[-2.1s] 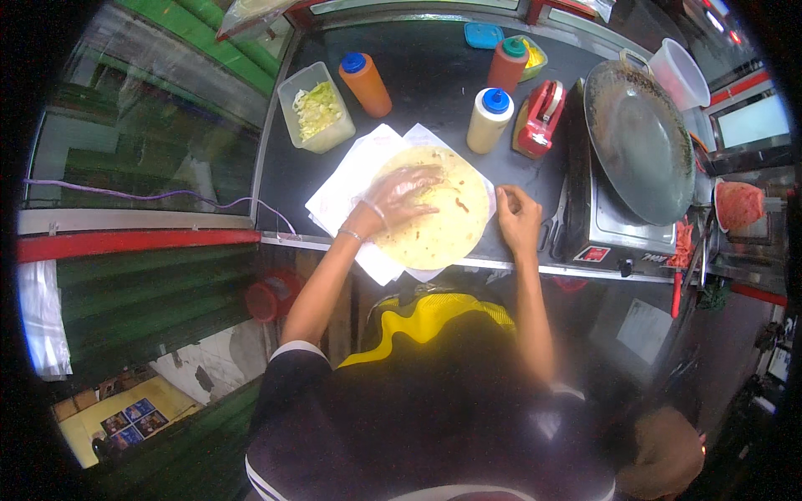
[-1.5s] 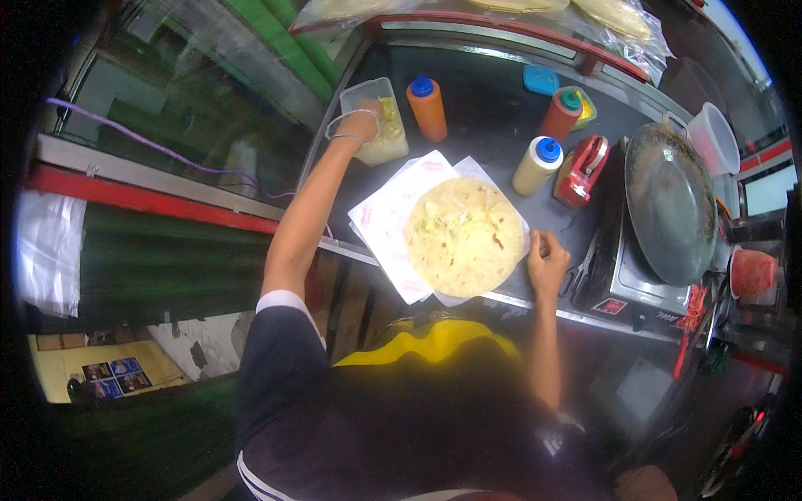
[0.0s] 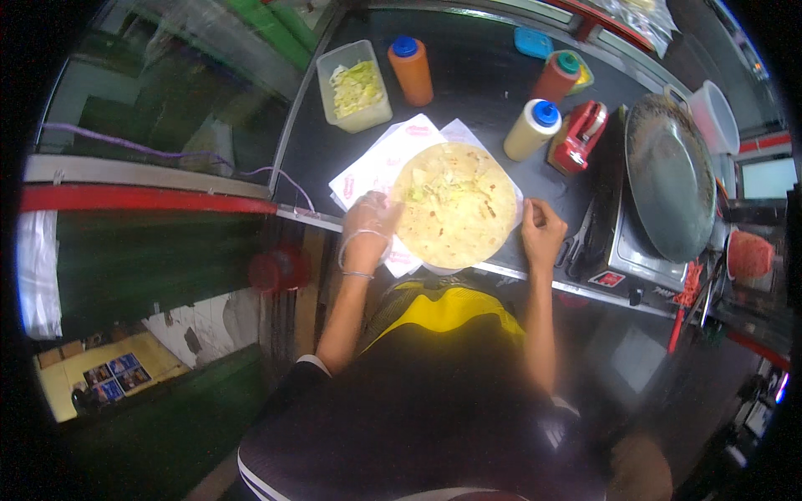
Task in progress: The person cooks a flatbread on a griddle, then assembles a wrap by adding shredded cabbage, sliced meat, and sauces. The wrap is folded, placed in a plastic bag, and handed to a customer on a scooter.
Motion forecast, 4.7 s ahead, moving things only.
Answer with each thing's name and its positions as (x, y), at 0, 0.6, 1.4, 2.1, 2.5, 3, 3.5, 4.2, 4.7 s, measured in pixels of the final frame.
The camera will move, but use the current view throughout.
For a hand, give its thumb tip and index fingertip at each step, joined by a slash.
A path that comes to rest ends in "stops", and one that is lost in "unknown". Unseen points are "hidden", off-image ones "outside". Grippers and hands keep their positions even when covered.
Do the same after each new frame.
round flatbread: (454, 205) (436, 208) stops
white sauce squeeze bottle with blue cap: (531, 130) (531, 130) (757, 384) (531, 208) (491, 116) (475, 80) (470, 81) (474, 83) (484, 84)
metal tongs: hidden hidden hidden hidden hidden (705, 288) (708, 282) (698, 215) (694, 217)
left hand: (398, 202)/(383, 195) (405, 179)/(384, 154) (340, 184)/(335, 169) (336, 244)/(333, 236) (521, 123)/(501, 95) (484, 74)/(468, 56) (467, 73)/(451, 54) (463, 75)/(439, 60) (462, 74)/(435, 58)
right hand: (528, 201)/(529, 200) (525, 203)/(529, 201) (607, 232)/(640, 202) (545, 186)/(559, 180) (553, 215)/(550, 196) (696, 298)/(708, 301) (701, 308)/(707, 298) (687, 237)/(701, 222) (694, 240)/(685, 235)

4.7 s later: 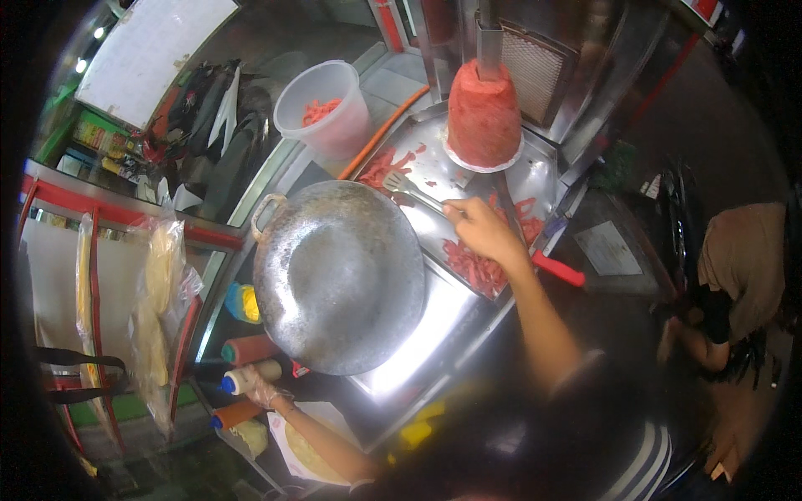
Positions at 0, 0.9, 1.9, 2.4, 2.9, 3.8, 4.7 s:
metal tongs: (421, 197) (419, 158) (331, 446) (333, 451) (460, 271) (415, 182) (405, 207)
portion of red sliced meat: (382, 170) (378, 166) (317, 460) (325, 453) stops
left hand: (252, 362)/(238, 367) (249, 427)/(244, 417) (345, 450)/(323, 437) (336, 458)/(310, 451) (292, 471)/(287, 461) (258, 439)/(252, 426) (247, 427)/(247, 416)
right hand: (447, 208)/(444, 211) (451, 174)/(447, 172) (344, 441)/(328, 433) (350, 445)/(331, 435) (492, 317)/(501, 277) (442, 207)/(428, 180) (430, 218)/(434, 229)

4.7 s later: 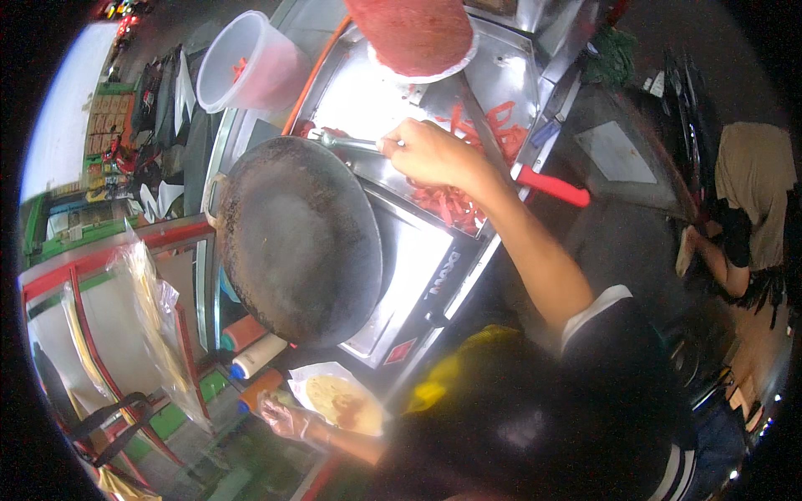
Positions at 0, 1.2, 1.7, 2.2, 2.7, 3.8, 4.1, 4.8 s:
metal tongs: (352, 144) (343, 384) (357, 398) (358, 399) (351, 403) (343, 140) (380, 151) (346, 141)
portion of red sliced meat: (313, 133) (337, 378) (358, 390) (360, 385) hidden hidden hidden hidden
small portion of red sliced meat: hidden hidden hidden hidden hidden (330, 143) (330, 143) (315, 121)
left hand: (265, 406)/(265, 394) (366, 409)/(339, 405) (366, 410)/(354, 408) (371, 408)/(359, 410) (369, 404)/(355, 401) (266, 428)/(259, 430) (261, 427)/(253, 431) (281, 428)/(272, 427)
right hand: (384, 149)/(394, 160) (360, 386)/(354, 371) (367, 392)/(350, 386) (373, 392)/(353, 388) (384, 395)/(349, 390) (366, 143)/(364, 137) (413, 141)/(420, 155) (382, 141)/(389, 149)

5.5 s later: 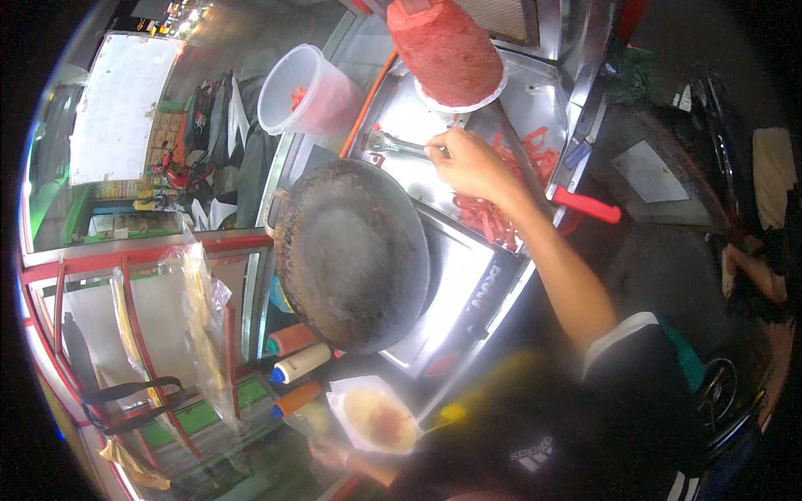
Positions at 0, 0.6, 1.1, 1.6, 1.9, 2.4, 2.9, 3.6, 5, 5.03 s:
metal tongs: (405, 147) (356, 350) (356, 404) (443, 158) (398, 157) (397, 147) (394, 146) (392, 412) hidden hidden
small portion of red sliced meat: (375, 143) (340, 336) (390, 409) hidden hidden hidden hidden hidden hidden hidden
left hand: (315, 437)/(309, 439) (357, 431)/(347, 430) (383, 422)/(377, 421) unknown
right hand: (431, 150)/(432, 156) (386, 344)/(380, 331) (377, 396)/(362, 382) (473, 153)/(486, 170) (420, 153)/(434, 166) (417, 155)/(428, 159) (415, 148)/(426, 154) (415, 407)/(403, 398) (449, 124)/(448, 103) (439, 137)/(436, 117)

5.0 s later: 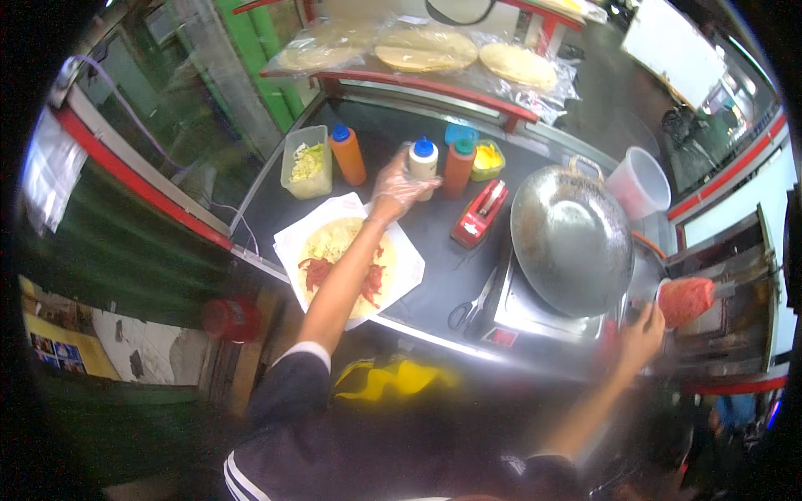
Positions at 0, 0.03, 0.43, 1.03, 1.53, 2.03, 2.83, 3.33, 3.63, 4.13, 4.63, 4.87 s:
white sauce squeeze bottle with blue cap: (422, 169) (422, 169) (423, 237) (390, 228) (404, 257) (405, 244) (378, 247) (348, 237) (347, 242) (316, 234) (367, 251) (381, 302)
left hand: (436, 185)/(416, 149) (437, 181)/(420, 151) (420, 245)/(420, 203) (230, 297)/(226, 290) (238, 316)/(234, 311) (235, 322)/(231, 316) (225, 332)/(220, 329) (216, 343)/(211, 340) (213, 344)/(209, 341) (213, 345)/(207, 342) (265, 306)/(279, 305) (358, 277)/(387, 283)
right hand: (649, 305)/(653, 300) (650, 303)/(652, 296) (487, 231)/(448, 217) (381, 228)/(429, 191) (399, 272)/(425, 235) (403, 254)/(430, 230) (386, 234)/(414, 207) (356, 225)/(377, 202) (352, 227)/(371, 198) (319, 230)/(333, 208) (362, 259)/(376, 230) (363, 323)/(370, 288)

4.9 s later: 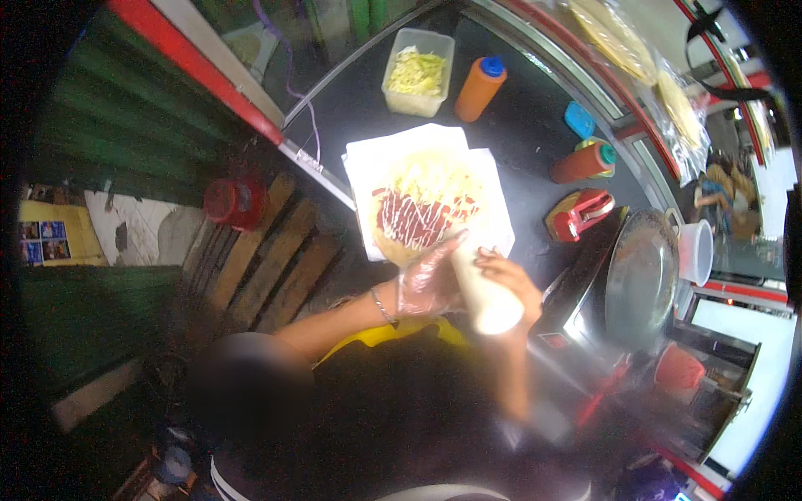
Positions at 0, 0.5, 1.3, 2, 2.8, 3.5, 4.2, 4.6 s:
white sauce squeeze bottle with blue cap: (484, 284) (541, 128) stops
red sauce squeeze bottle with green cap: (583, 163) (583, 163) (626, 352) (515, 236) (497, 227) (571, 191) stops
orange sauce squeeze bottle with blue cap: (480, 88) (480, 88) (480, 88) (480, 88) (480, 88) (479, 89) (596, 252) (532, 266)
left hand: (460, 242)/(483, 256) (561, 145)/(547, 108) (508, 264)/(540, 211) (294, 181)/(291, 157) (508, 200)/(519, 191) (504, 86)/(485, 59) (331, 187)/(318, 152) (298, 254)/(298, 250)
right hand: (461, 304)/(484, 271) (503, 325)/(531, 312) (635, 327)/(647, 304) (512, 216)/(535, 209) (483, 315)/(570, 258) (538, 318)/(556, 291) (562, 259)/(614, 243) (528, 267)/(570, 251)

